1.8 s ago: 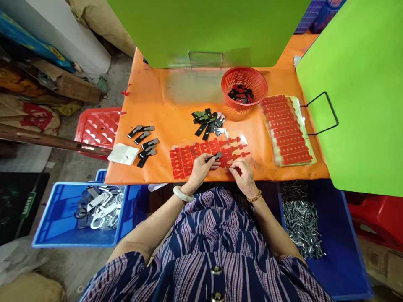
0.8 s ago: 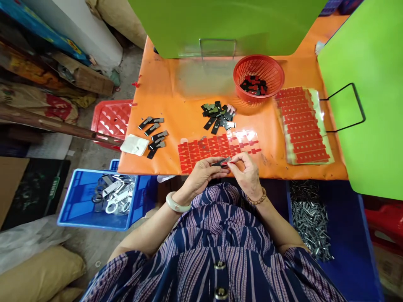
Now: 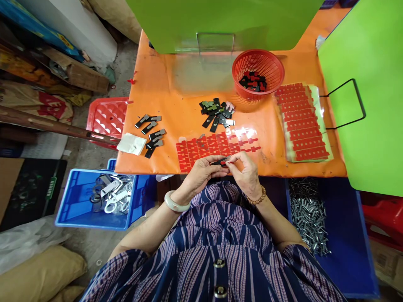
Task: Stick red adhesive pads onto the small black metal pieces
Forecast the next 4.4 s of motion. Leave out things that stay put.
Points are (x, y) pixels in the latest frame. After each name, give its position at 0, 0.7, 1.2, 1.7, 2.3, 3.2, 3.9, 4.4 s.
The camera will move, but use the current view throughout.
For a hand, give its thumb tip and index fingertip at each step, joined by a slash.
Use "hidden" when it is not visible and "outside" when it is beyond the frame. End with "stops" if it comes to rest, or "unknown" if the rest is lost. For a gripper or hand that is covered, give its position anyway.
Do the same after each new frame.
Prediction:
small black metal piece: (220, 161) (219, 161) (216, 158) (215, 160) (216, 161) (215, 160) (213, 160) (209, 161)
left hand: (224, 167)/(225, 158) (224, 164)/(224, 159) (220, 160)/(220, 155) (221, 162)/(219, 158) (219, 163)/(219, 159) (220, 161)/(218, 158) (217, 162)/(216, 158) (217, 162)/(215, 160)
right hand: (229, 162)/(231, 165) (228, 162)/(230, 165) (224, 162)/(223, 166) (226, 159)/(225, 162) (227, 159)/(227, 153) (226, 158)/(224, 153) (219, 158)/(219, 157) (216, 159)/(220, 163)

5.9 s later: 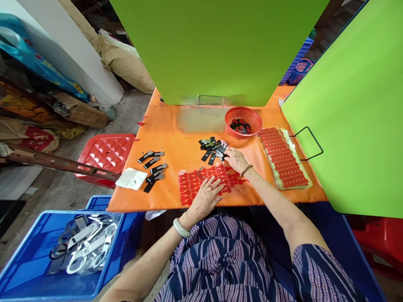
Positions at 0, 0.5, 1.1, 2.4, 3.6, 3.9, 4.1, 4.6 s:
small black metal piece: (222, 156) (225, 153) (214, 176) (216, 183) (216, 183) (216, 183) (216, 183) (219, 187)
left hand: (220, 196)/(225, 186) (221, 196)/(224, 186) (212, 178)/(211, 180) (216, 184)/(214, 183) (218, 184)/(215, 183) (217, 185)/(214, 182) (216, 185)/(214, 181) (221, 191)/(220, 184)
right hand: (227, 157)/(224, 157) (229, 155)/(223, 154) (211, 185)/(213, 181) (237, 179)/(234, 179) (233, 184)/(234, 186) (236, 182)/(238, 183) (233, 182)/(236, 183) (227, 186)/(229, 188)

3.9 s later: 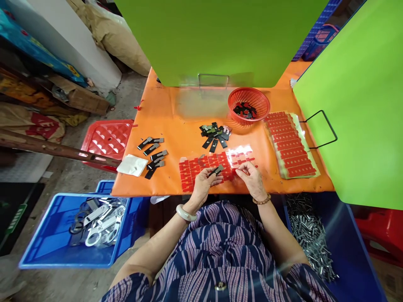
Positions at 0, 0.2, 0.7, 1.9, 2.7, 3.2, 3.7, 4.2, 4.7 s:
red adhesive pad: (236, 169) (234, 170) (227, 174) (225, 175) (223, 174) (220, 172) (219, 173) stops
right hand: (237, 170)/(240, 171) (234, 170)/(238, 171) (228, 174)/(230, 176) (228, 173)/(228, 178) (226, 173)/(226, 177) stops

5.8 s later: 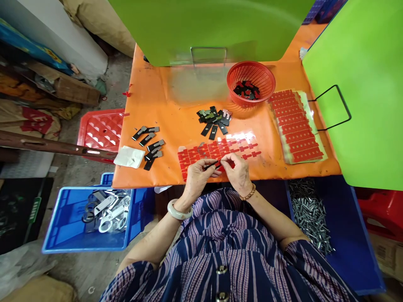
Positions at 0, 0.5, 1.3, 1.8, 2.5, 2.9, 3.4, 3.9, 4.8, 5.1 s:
small black metal piece: (213, 164) (211, 167) (210, 166) (203, 163) (228, 134) hidden hidden hidden hidden hidden
small black metal piece: (213, 133) (213, 133) (213, 133) (213, 133) (213, 133) (213, 133) (213, 133) (213, 133) (223, 124) (225, 134)
partly used sheet of red adhesive pads: (217, 154) (217, 154) (217, 154) (217, 154) (217, 154) (216, 158) (230, 156) (230, 156) (230, 152) (231, 151)
left hand: (218, 165)/(216, 162) (216, 166)/(215, 162) (216, 168)/(214, 165) (212, 166)/(208, 161) (216, 150)/(213, 145) (217, 168)/(215, 154) (231, 165)/(227, 151) (235, 166)/(230, 150) (231, 166)/(228, 151) (217, 147)/(215, 143)
right hand: (223, 160)/(223, 164) (226, 157)/(227, 151) (219, 163)/(219, 165) (206, 163)/(214, 166) (237, 135)/(241, 138) (246, 127)/(244, 122) (254, 146)/(253, 137) (253, 142)/(252, 134) (225, 121)/(221, 128) (233, 130)/(233, 134)

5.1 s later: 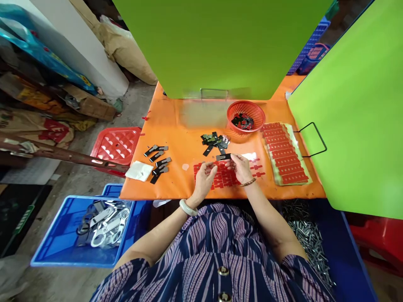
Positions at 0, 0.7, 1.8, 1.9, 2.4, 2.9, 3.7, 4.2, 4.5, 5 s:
small black metal piece: (224, 157) (214, 168) (216, 171) (216, 171) (216, 171) (217, 171) (221, 174) (223, 178) stops
red adhesive pad: hidden hidden hidden (233, 160) (233, 161) (231, 161) (233, 174) (231, 178) stops
left hand: (216, 167)/(215, 164) (216, 165)/(214, 169) (219, 172)/(216, 172) (219, 172)/(216, 171) (218, 172)/(216, 171) (219, 171)/(217, 170) (221, 178)/(221, 173) (225, 183)/(225, 176) stops
right hand: (230, 154)/(230, 157) (230, 170)/(229, 173) (234, 161)/(233, 160) (234, 162)/(234, 160) (233, 162)/(234, 161) (230, 162)/(232, 163) (233, 175)/(237, 174) (233, 179)/(234, 181) stops

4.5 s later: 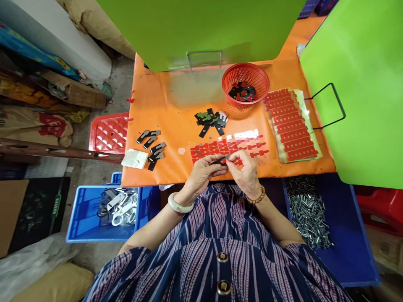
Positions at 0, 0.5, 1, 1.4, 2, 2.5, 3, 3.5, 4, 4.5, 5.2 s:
small black metal piece: (219, 160) (218, 161) (218, 160) (217, 159) (216, 160) (215, 160) (215, 159) (213, 158) (211, 156) (211, 158) (211, 159)
red adhesive pad: (226, 159) (224, 161) (223, 161) (222, 160) (222, 160) (221, 159) (220, 159) (219, 158) (217, 155) (216, 159) (216, 159)
left hand: (224, 166)/(223, 158) (224, 165)/(223, 157) (224, 165)/(223, 157) (223, 165)/(221, 156) (222, 164)/(222, 156) (222, 164)/(221, 156) (221, 163)/(219, 155) (220, 160)/(218, 155) (216, 158)/(215, 153) stops
right hand: (230, 162)/(231, 164) (231, 160)/(230, 165) (230, 160)/(229, 164) (230, 160)/(229, 163) (228, 159)/(228, 163) (228, 159)/(228, 162) (226, 159)/(227, 163) (224, 159)/(224, 163) (220, 159)/(219, 162) (223, 156)/(222, 160) (222, 156)/(222, 159)

